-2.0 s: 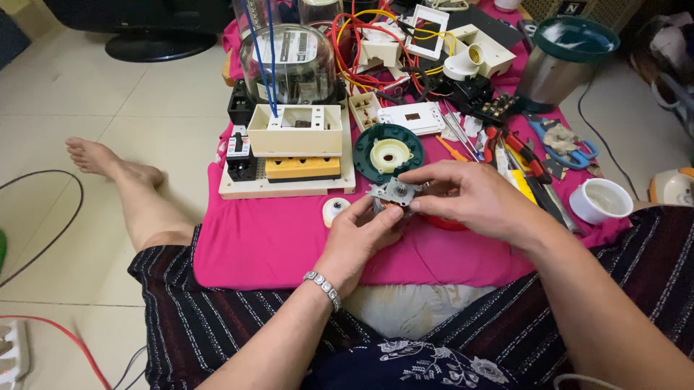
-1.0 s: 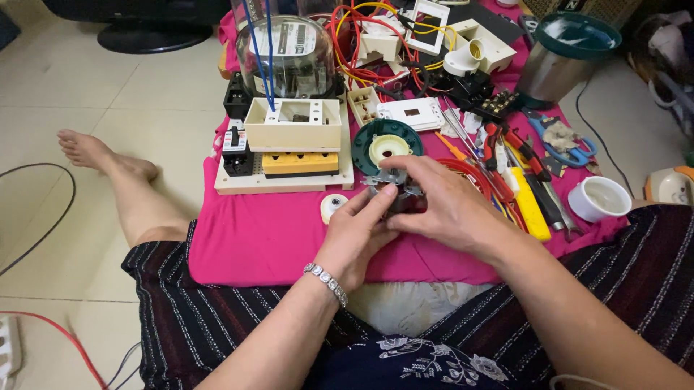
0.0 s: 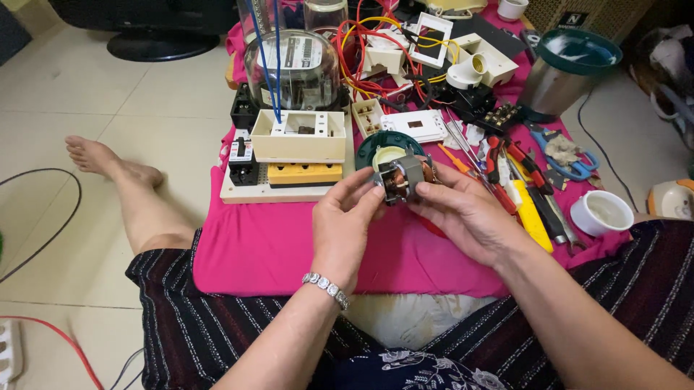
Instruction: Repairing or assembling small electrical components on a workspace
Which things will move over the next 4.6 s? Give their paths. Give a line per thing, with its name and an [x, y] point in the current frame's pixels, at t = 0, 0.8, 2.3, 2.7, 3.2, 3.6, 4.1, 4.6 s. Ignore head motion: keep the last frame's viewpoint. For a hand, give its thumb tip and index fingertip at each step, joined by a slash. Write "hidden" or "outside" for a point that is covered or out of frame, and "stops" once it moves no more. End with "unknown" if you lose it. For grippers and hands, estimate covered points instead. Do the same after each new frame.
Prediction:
small electric motor: [404, 178] [402, 173] [400, 200] [395, 201] [387, 193] [396, 201] stops
left hand: [381, 192]/[368, 170] [384, 191]/[370, 179] [404, 197]/[392, 192] [388, 189]/[388, 190] [391, 187]/[379, 188] [388, 207]/[399, 201] [389, 202]/[407, 202] [395, 200]/[397, 201]
right hand: [419, 187]/[411, 157] [414, 180]/[411, 150] [417, 198]/[407, 177] [406, 198]/[398, 183] [399, 191]/[393, 179] [492, 179]/[490, 180] [486, 205]/[475, 203] [462, 211]/[455, 204]

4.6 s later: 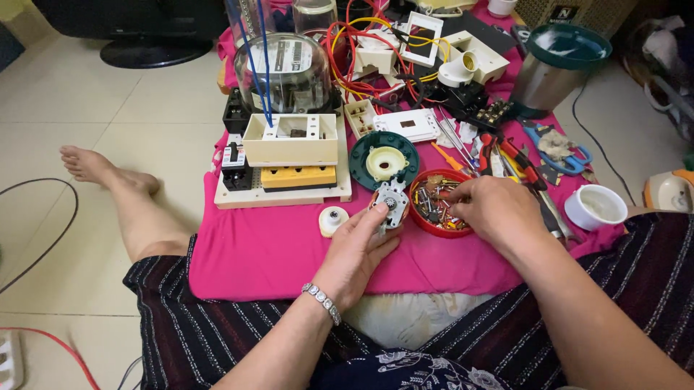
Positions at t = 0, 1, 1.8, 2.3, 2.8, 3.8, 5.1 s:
right hand: [456, 211]/[449, 204] [465, 203]/[459, 204] [454, 199]/[455, 196] [452, 197]/[445, 190] [449, 192]/[451, 187] [411, 190]/[398, 183] [486, 190]/[483, 196]

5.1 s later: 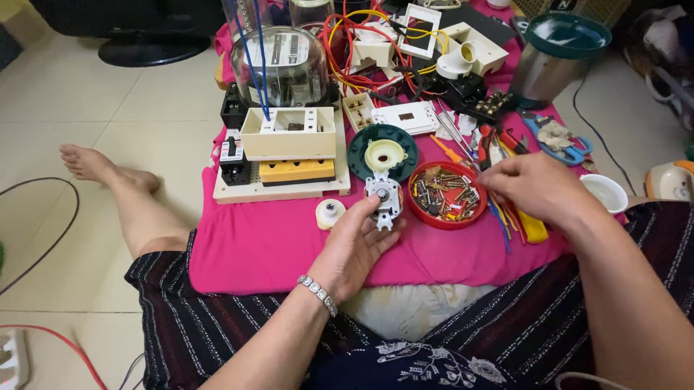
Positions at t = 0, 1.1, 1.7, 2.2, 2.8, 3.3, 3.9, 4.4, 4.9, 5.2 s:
small electric motor: [383, 200] [389, 200] [380, 196] [382, 197] [380, 196] [383, 197] [390, 198] [389, 195] [390, 196] [398, 206]
left hand: [373, 200]/[392, 198] [387, 207]/[392, 197] [382, 194]/[389, 199] [384, 196]/[390, 203] [383, 195]/[387, 200] [393, 197]/[386, 197] [406, 199]/[384, 200] [402, 198]/[381, 200] [402, 197]/[382, 198] [401, 216]/[392, 202]
right hand: [485, 181]/[482, 187] [502, 194]/[472, 202] [473, 202]/[453, 195] [464, 196]/[466, 199] [461, 191]/[469, 197] [429, 202]/[422, 200] [421, 204]/[424, 205] [419, 196]/[418, 202] [436, 205]/[440, 198] [478, 183]/[486, 186]

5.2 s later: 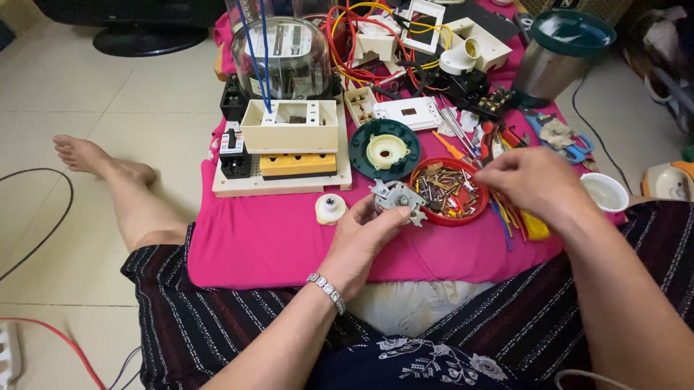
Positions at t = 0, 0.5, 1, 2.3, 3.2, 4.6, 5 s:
small electric motor: [398, 203] [398, 204] [390, 198] [374, 200] [406, 163] [393, 164] [392, 165]
long red-handled screwdriver: [477, 160] [477, 160] [491, 158] [420, 190] [449, 167] [523, 217] [538, 220]
round green cover with cream center: [384, 149] [384, 149] [384, 149] [384, 149] [406, 135] [417, 131] [417, 131]
left hand: [401, 213]/[392, 198] [391, 208]/[383, 191] [384, 196]/[382, 189] [376, 190]/[369, 186] [408, 145]/[396, 152] [401, 174]/[377, 148] [403, 176]/[377, 150]
right hand: [478, 180]/[485, 183] [473, 187]/[499, 178] [497, 164]/[515, 164] [413, 201]/[409, 197] [433, 183]/[431, 177] [498, 248]/[484, 229] [508, 250]/[489, 221]

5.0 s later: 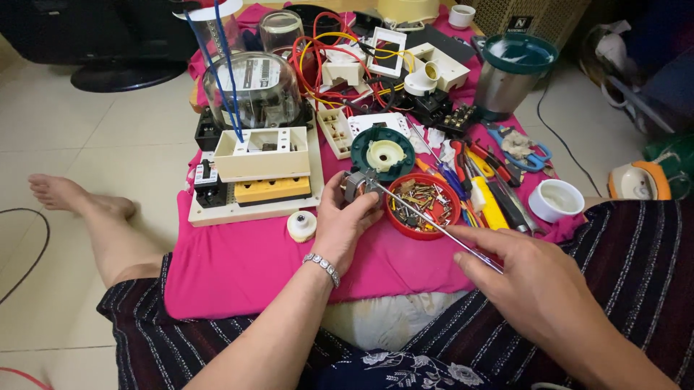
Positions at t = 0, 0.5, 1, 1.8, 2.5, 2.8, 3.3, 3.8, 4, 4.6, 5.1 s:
long red-handled screwdriver: [455, 241] [456, 229] [460, 229] [478, 219] [482, 216] [468, 232] [458, 246] [463, 248] [462, 250] [457, 262] [462, 269]
left hand: [370, 197]/[347, 173] [375, 199]/[348, 172] [379, 203]/[351, 171] [383, 212]/[355, 169] [383, 212]/[358, 166] [378, 206]/[350, 169] [379, 203]/[347, 170] [382, 206]/[352, 168] [380, 207]/[347, 170] stops
right hand: [468, 263]/[451, 235] [480, 261]/[462, 231] [486, 261]/[466, 233] [508, 247]/[485, 224] [508, 231]/[491, 224] [492, 234]/[466, 233] [483, 254]/[458, 243] [488, 246]/[466, 256] [471, 267]/[462, 257] [469, 277]/[462, 274] [483, 257]/[467, 282]

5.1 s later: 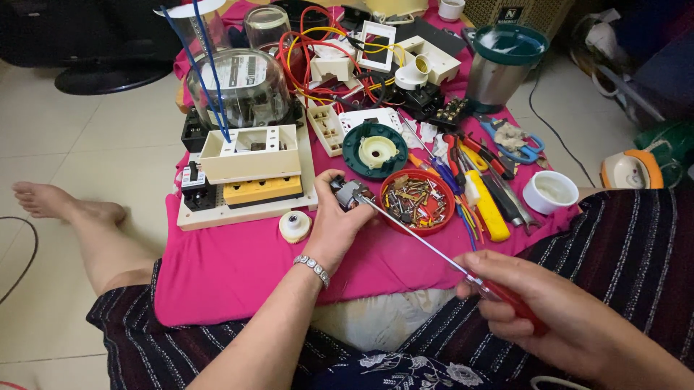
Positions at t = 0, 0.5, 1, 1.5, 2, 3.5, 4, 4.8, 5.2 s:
long red-handled screwdriver: [455, 265] [453, 268] [452, 266] [452, 259] [448, 262] [440, 260] [441, 263] [438, 270] [438, 275]
left hand: [369, 209]/[341, 174] [367, 211]/[342, 173] [365, 212]/[350, 165] [384, 209]/[348, 168] [375, 203]/[348, 167] stops
right hand: [477, 254]/[461, 278] [467, 255]/[448, 303] [470, 257]/[450, 284] [456, 280]/[442, 260] [463, 268]/[440, 257] [452, 269]/[437, 267] [454, 269]/[441, 278] [443, 285]/[440, 278] [452, 263]/[437, 286]

